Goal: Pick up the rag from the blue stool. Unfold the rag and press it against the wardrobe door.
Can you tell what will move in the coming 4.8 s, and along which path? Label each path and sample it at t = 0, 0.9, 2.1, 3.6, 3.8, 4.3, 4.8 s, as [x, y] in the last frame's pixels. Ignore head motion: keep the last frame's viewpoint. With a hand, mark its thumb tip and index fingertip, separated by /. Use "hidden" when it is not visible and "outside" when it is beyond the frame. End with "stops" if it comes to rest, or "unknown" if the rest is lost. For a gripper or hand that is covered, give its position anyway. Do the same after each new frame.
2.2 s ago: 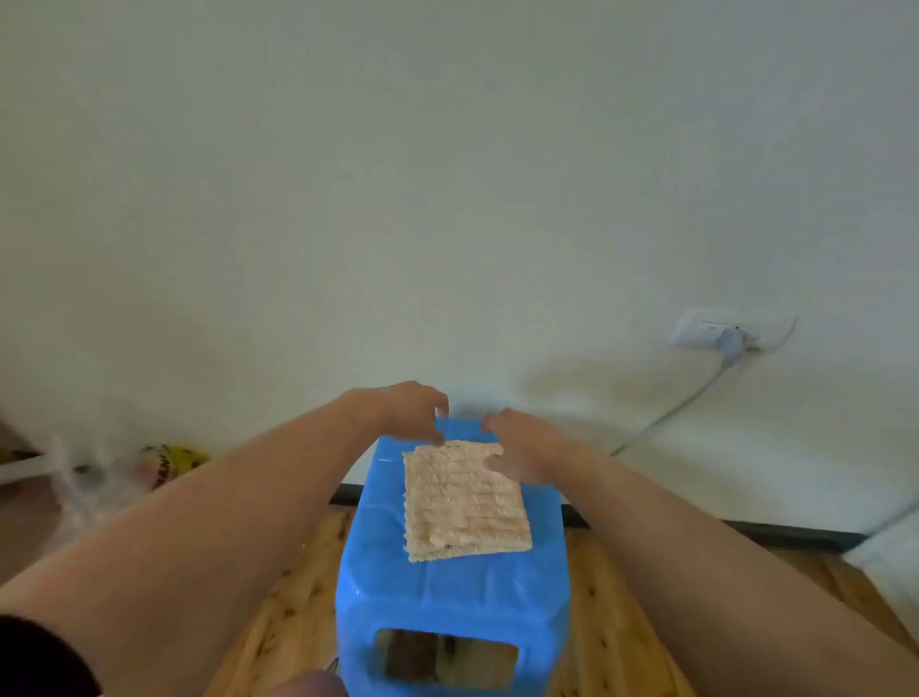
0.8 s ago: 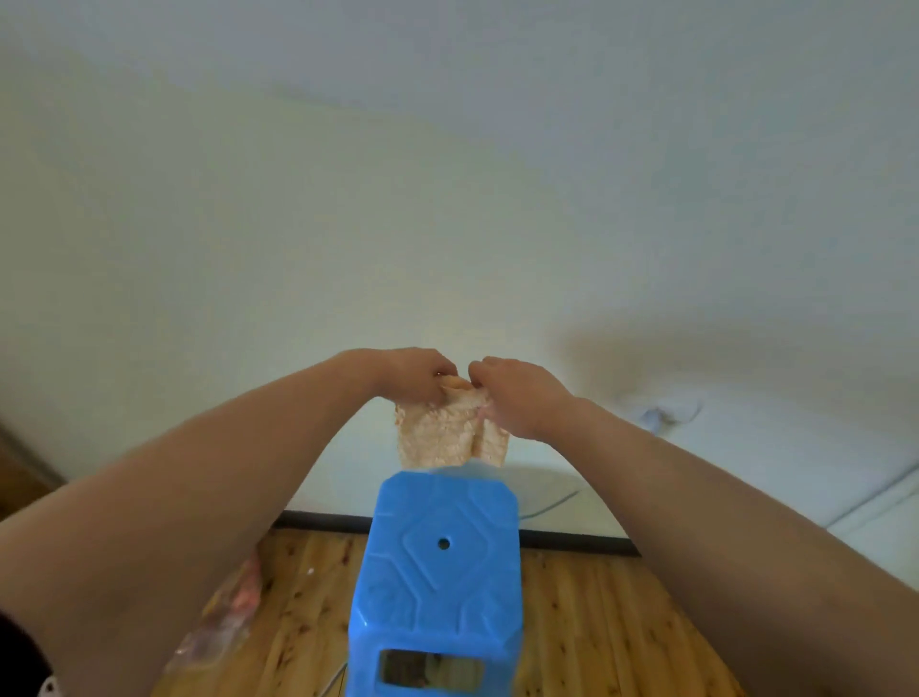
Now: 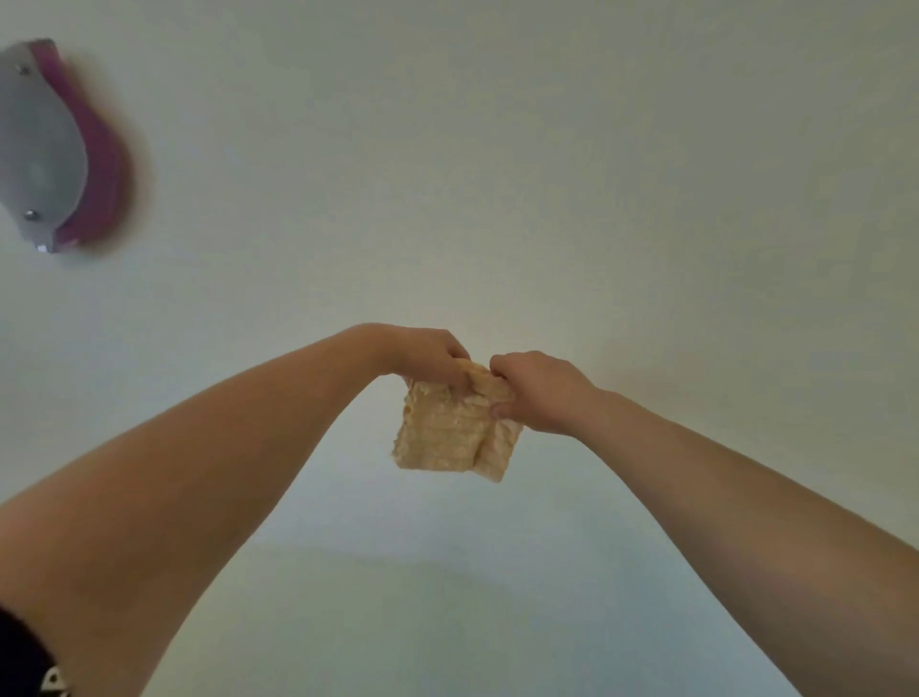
beige rag: [457, 425] [464, 401] [718, 432] outside outside outside outside
left hand: [470, 390]/[471, 395] [444, 365]/[431, 364] [728, 396]/[712, 408] outside outside outside outside
right hand: [493, 406]/[501, 387] [491, 372]/[512, 349] [753, 372]/[749, 384] outside outside unknown

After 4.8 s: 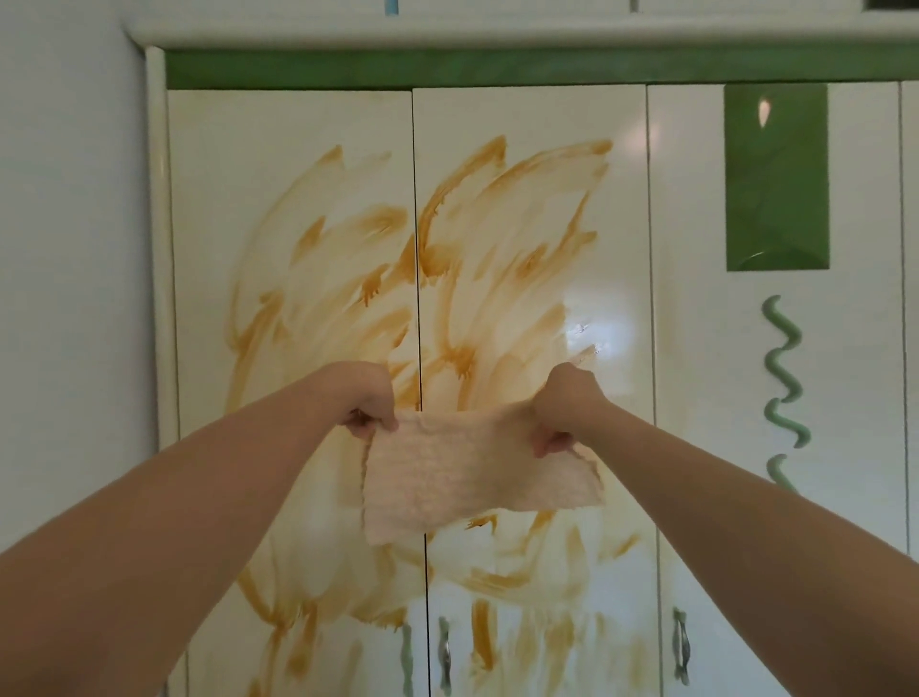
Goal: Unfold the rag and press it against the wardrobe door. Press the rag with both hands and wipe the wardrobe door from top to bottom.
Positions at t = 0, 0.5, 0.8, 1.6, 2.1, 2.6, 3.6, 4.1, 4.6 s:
beige rag: [477, 464] [522, 384] [583, 362] [594, 359] [590, 306] [578, 184] [496, 186] [462, 284] [477, 383]
left hand: [387, 420]/[370, 419] [456, 338]/[463, 338] [513, 328]/[526, 326] [587, 356]/[588, 319] [589, 311]/[587, 265] [579, 190]/[577, 141] [490, 191]/[484, 144] [461, 287]/[453, 243] [472, 395]/[469, 353]
right hand: [554, 416]/[550, 423] [576, 345]/[583, 336] [629, 333]/[641, 320] [614, 354]/[624, 319] [610, 297]/[621, 259] [595, 170]/[607, 132] [513, 175]/[521, 135] [475, 283]/[479, 245] [487, 387]/[486, 349]

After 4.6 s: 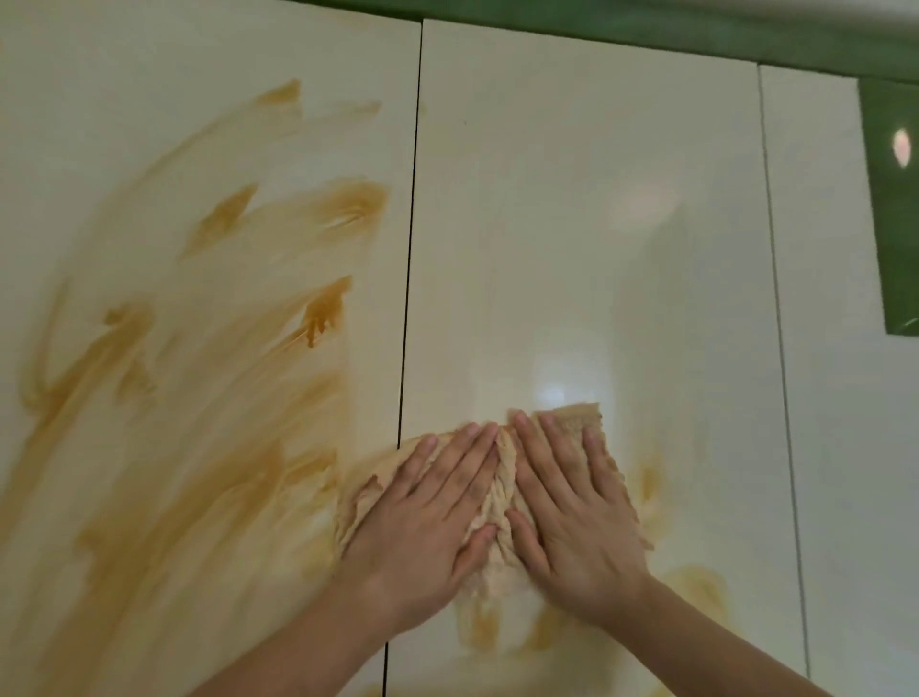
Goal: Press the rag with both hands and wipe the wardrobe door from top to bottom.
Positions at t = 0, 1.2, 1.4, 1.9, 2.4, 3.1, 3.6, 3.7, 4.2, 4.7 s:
beige rag: [498, 497] [605, 125] [628, 147] [659, 242] [679, 429] outside [630, 486] [614, 407] [533, 147] [515, 146]
left hand: [490, 522]/[487, 441] [611, 125]/[595, 51] [633, 151]/[621, 78] [665, 248]/[660, 178] [673, 446]/[664, 369] outside/[662, 654] [628, 505]/[616, 427] [613, 425]/[605, 350] [529, 158]/[518, 90] [510, 152]/[504, 89]
right hand: [516, 507]/[516, 435] [640, 128]/[649, 75] [662, 154]/[674, 102] [695, 245]/[704, 192] [711, 429]/[714, 368] outside/[680, 657] [646, 495]/[638, 431] [633, 413]/[632, 352] [553, 139]/[565, 82] [533, 148]/[539, 94]

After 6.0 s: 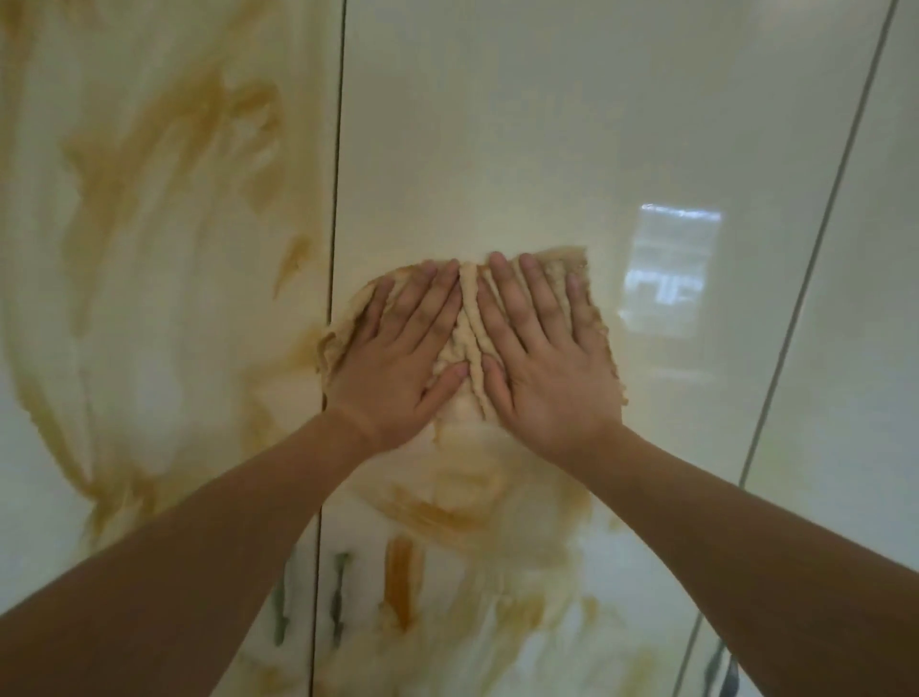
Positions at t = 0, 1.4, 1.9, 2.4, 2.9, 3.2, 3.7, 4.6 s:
beige rag: [470, 341] outside outside outside outside outside outside [236, 300]
left hand: [462, 358]/[453, 280] outside outside outside outside outside outside [228, 313]/[233, 241]
right hand: [492, 349]/[494, 276] outside outside outside outside outside outside [251, 320]/[259, 252]

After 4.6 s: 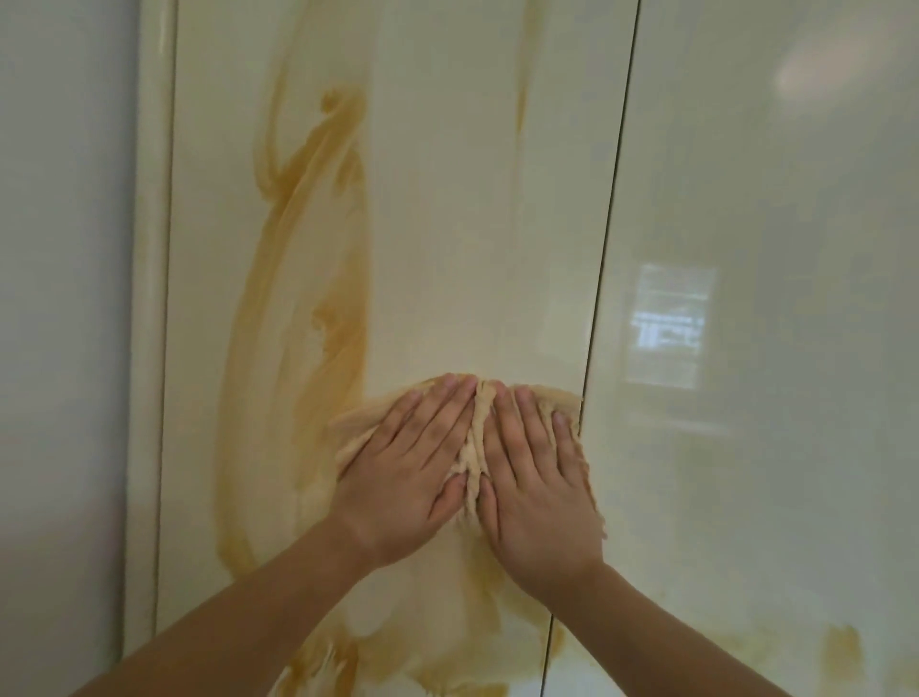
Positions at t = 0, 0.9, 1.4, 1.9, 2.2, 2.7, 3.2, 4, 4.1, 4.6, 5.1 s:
beige rag: [472, 454] [470, 66] outside outside outside [277, 49] [261, 226] [254, 470] [259, 500] [382, 450] [537, 294]
left hand: [461, 467]/[469, 393] [450, 83]/outside outside outside outside [261, 62]/outside [246, 235]/[225, 167] [241, 480]/[213, 420] [247, 511]/[220, 451] [374, 461]/[354, 389] [521, 314]/[523, 228]
right hand: [484, 473]/[495, 404] [496, 60]/outside outside outside outside [287, 38]/outside [270, 232]/[259, 160] [262, 482]/[244, 412] [269, 512]/[249, 444] [408, 455]/[382, 392] [571, 303]/[571, 231]

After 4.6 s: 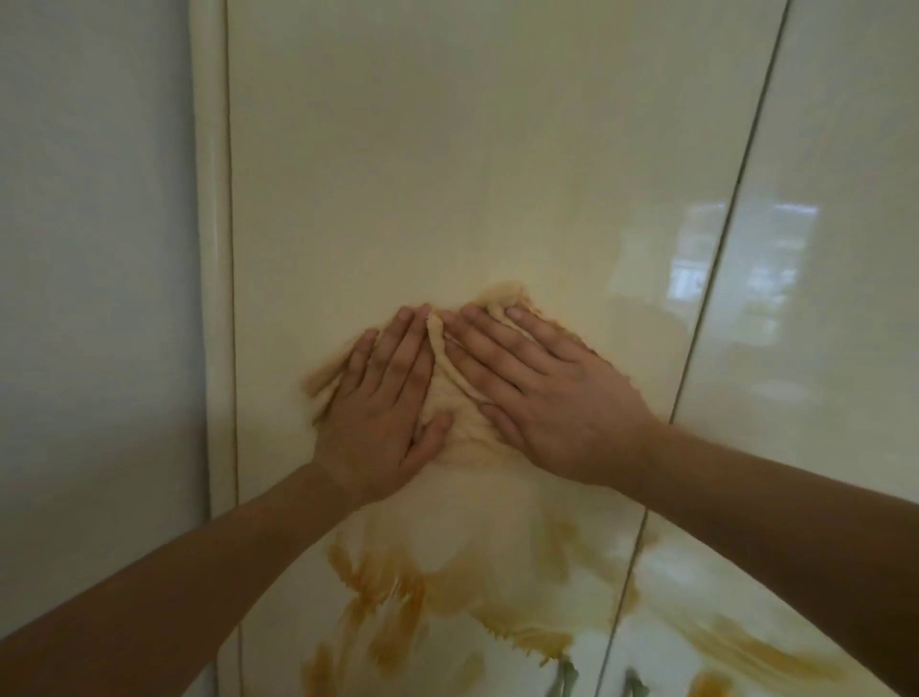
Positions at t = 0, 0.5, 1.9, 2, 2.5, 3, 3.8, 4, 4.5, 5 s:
beige rag: [454, 391] [647, 213] [541, 477] [532, 385] [414, 116] [381, 277] [321, 652] [330, 683] [452, 487] [468, 601]
left hand: [444, 402]/[423, 325] [622, 239]/[636, 127] [530, 488]/[553, 410] [519, 396]/[540, 309] [389, 143]/[370, 35] [364, 312]/[343, 229] [312, 663]/[296, 606] [322, 692]/[309, 628] [443, 522]/[424, 432] [454, 609]/[464, 549]
right hand: [482, 397]/[455, 327] [691, 223]/[703, 127] [573, 495]/[575, 428] [566, 401]/[568, 330] [450, 118]/[473, 13] [411, 281]/[423, 196] [342, 665]/[338, 615] outside/[339, 653] [489, 516]/[504, 436] [485, 625]/[521, 584]

